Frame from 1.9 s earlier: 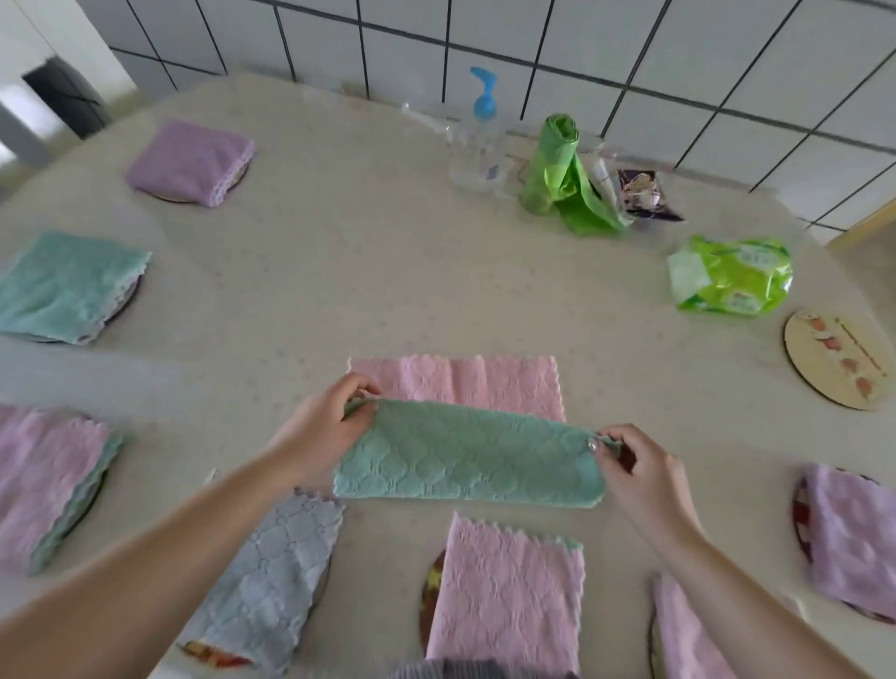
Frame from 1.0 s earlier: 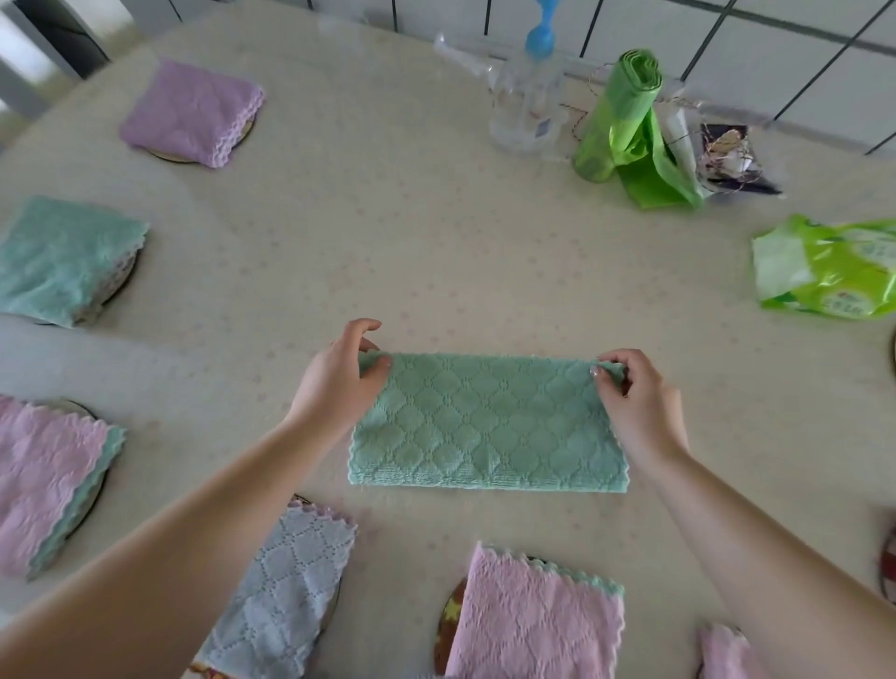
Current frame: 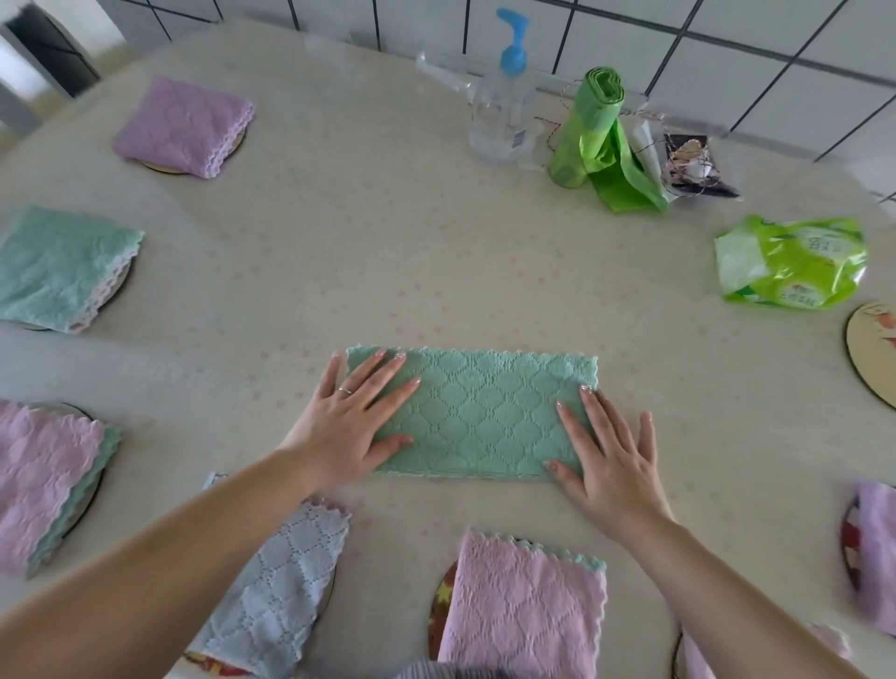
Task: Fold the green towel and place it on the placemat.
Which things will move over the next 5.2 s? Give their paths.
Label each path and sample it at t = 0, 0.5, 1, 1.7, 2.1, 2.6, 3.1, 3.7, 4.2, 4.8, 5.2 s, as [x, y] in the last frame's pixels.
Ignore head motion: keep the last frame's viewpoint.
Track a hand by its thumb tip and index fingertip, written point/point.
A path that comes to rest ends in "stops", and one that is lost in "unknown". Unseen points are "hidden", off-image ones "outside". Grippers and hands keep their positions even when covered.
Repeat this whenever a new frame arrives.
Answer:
green towel with pink underside: [473, 413] [468, 414] [471, 394] [464, 379] [464, 392] [460, 434] [464, 405] stops
left hand: [411, 432]/[411, 375] [481, 489]/[493, 482] [438, 432]/[458, 420] [393, 413]/[412, 396] [401, 395]/[411, 392] [389, 427]/[404, 423] [400, 407]/[406, 426] [413, 402]/[404, 430] [410, 409]/[401, 427] [464, 424]/[456, 361] [412, 400]/[371, 337]
right hand: [549, 454]/[563, 406] [496, 350]/[481, 330] [515, 353]/[512, 333] [525, 423]/[516, 401] [526, 410]/[512, 404] [531, 442]/[515, 441] [529, 432]/[519, 438] [519, 426]/[522, 441] [521, 432]/[517, 445] [466, 429]/[484, 363] [526, 415]/[559, 373]

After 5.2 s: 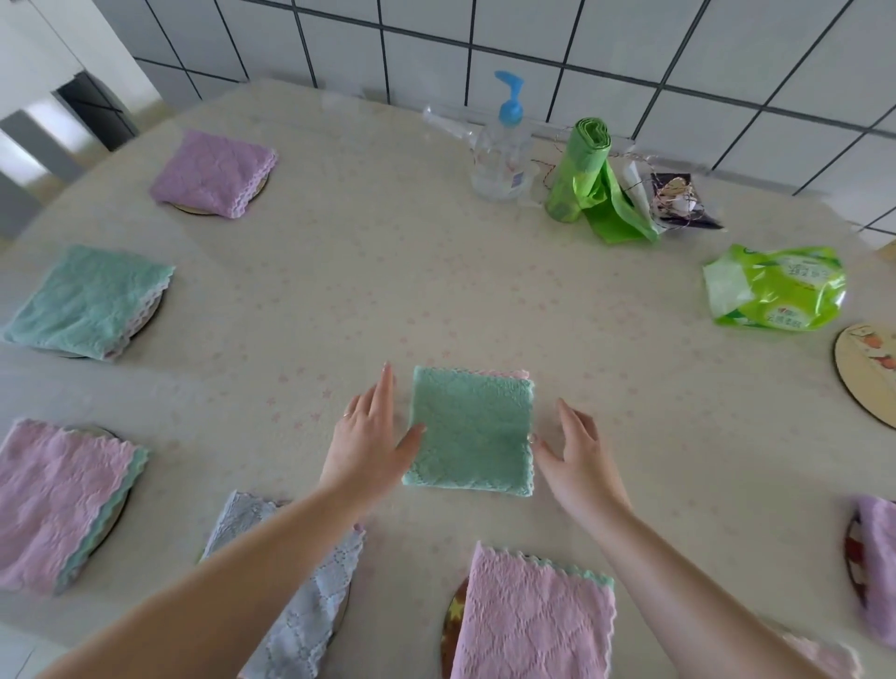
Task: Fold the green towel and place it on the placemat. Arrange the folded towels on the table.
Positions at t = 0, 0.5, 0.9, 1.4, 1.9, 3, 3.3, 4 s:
green towel with pink underside: [472, 430] [464, 469] [602, 542] outside outside outside outside outside
left hand: [422, 420]/[384, 360] [423, 449]/[424, 452] [534, 519]/[535, 519] [892, 592]/[864, 588] outside outside/[895, 340] outside/[891, 353] [894, 392]/[862, 370]
right hand: [531, 433]/[561, 393] [513, 464]/[504, 465] [661, 541]/[625, 534] outside outside outside outside outside

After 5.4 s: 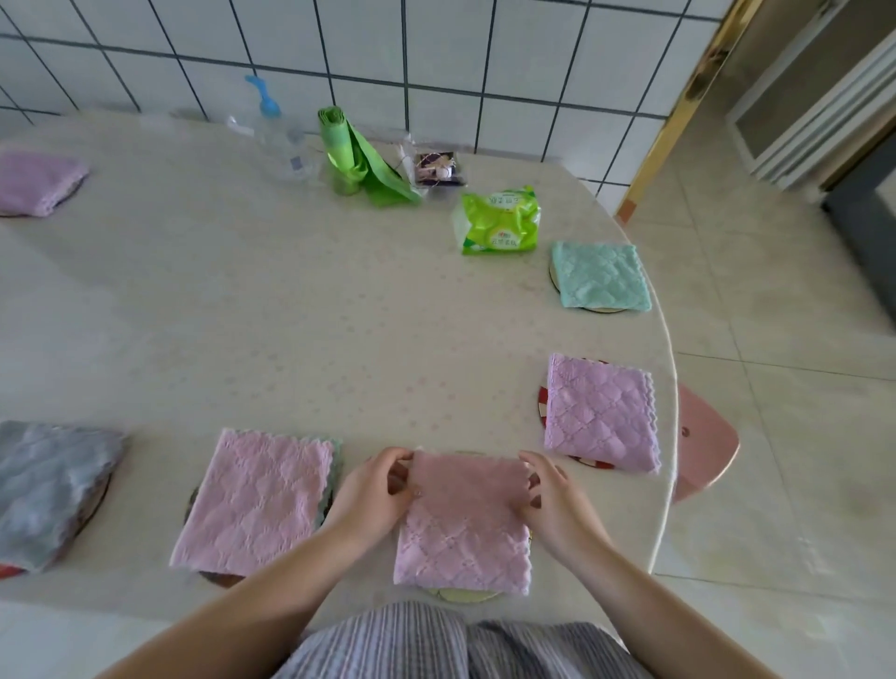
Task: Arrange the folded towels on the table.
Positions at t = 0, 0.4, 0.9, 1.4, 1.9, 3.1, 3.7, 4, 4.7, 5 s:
left hand: [419, 484]/[413, 452] [411, 475]/[409, 446] [529, 415]/[528, 408] [550, 408]/[546, 417] [551, 330]/[554, 328] [571, 276]/[561, 252] [564, 276]/[560, 255] [589, 283]/[583, 257] [412, 327]/[422, 316] [261, 433]/[271, 421]
right hand: [524, 505]/[516, 451] [524, 487]/[532, 446] [624, 435]/[616, 421] [650, 428]/[633, 402] [658, 358]/[651, 339] [645, 301]/[632, 289] [634, 291]/[627, 269] [619, 286]/[616, 263] [569, 332]/[554, 332] [446, 415]/[433, 420]

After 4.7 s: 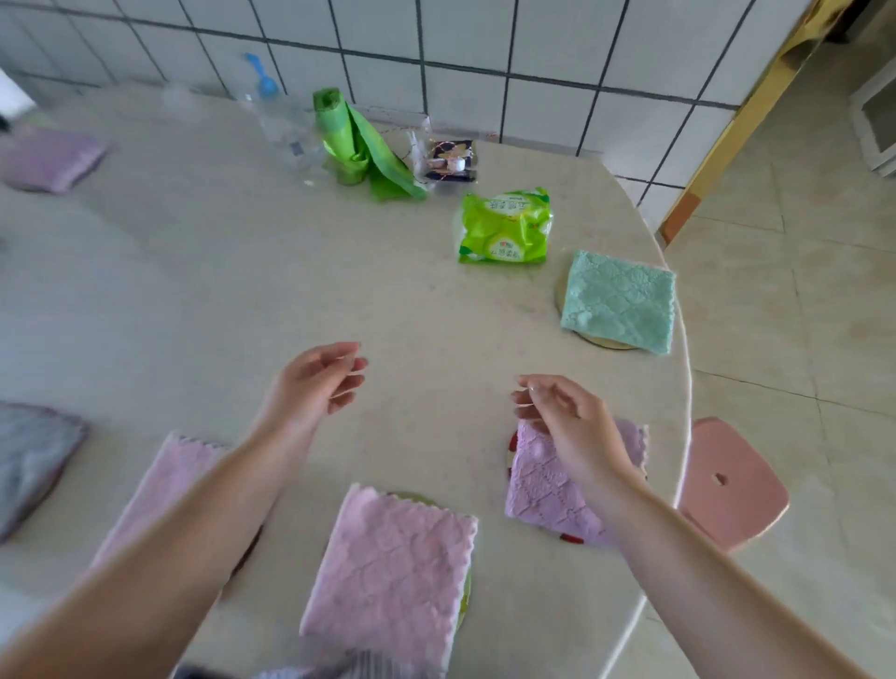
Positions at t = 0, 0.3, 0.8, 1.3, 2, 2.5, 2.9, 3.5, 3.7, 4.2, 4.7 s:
pink folded towel with green trim: [161, 493] [161, 493] [160, 529] [170, 528] [186, 531] [212, 521] stops
gray folded towel: [31, 459] [31, 459] [31, 459] [31, 459] [31, 459] [31, 459] [11, 479] outside outside outside outside
left hand: [349, 358]/[359, 347] [163, 462]/[176, 450] [111, 516]/[110, 510] [137, 505]/[90, 519] [113, 499]/[105, 507] outside outside outside outside outside outside
right hand: [531, 386]/[512, 383] [362, 471]/[342, 477] [236, 545]/[238, 531] [220, 541]/[207, 581] [230, 529]/[231, 556] [47, 493]/[44, 495] [10, 493]/[34, 489] [6, 494]/outside [9, 493]/outside outside outside

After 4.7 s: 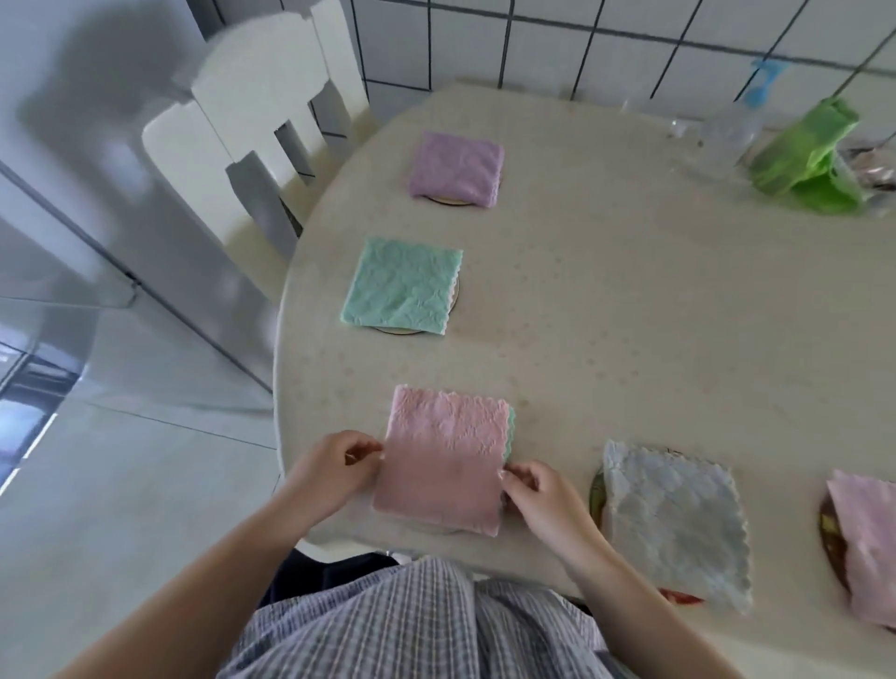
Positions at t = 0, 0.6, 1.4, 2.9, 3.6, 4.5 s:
pink folded towel with green trim: [445, 458] [440, 458] [433, 465] [463, 483] stops
green folded towel: [403, 286] [403, 286] [403, 286] [401, 284] [389, 265] [385, 245]
left hand: [382, 452]/[388, 451] [391, 444]/[364, 450] [401, 473]/[413, 433] [381, 252]/[367, 250] [381, 237]/[376, 234] [427, 155]/[434, 160]
right hand: [497, 471]/[496, 480] [488, 467]/[501, 492] [439, 475]/[448, 442] [338, 327]/[375, 307] [354, 337]/[379, 316] [411, 252]/[415, 248]

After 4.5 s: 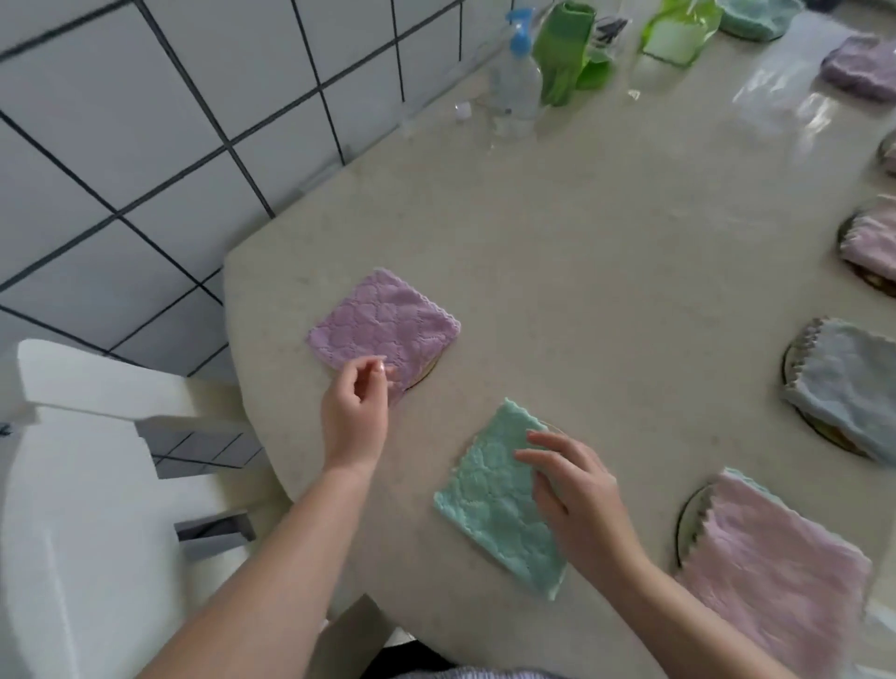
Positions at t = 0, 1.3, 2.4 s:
left hand: [377, 366]/[385, 361] [309, 338]/[308, 342] [387, 377]/[366, 346]
right hand: [536, 471]/[513, 458] [391, 408]/[365, 394] [407, 392]/[411, 330]

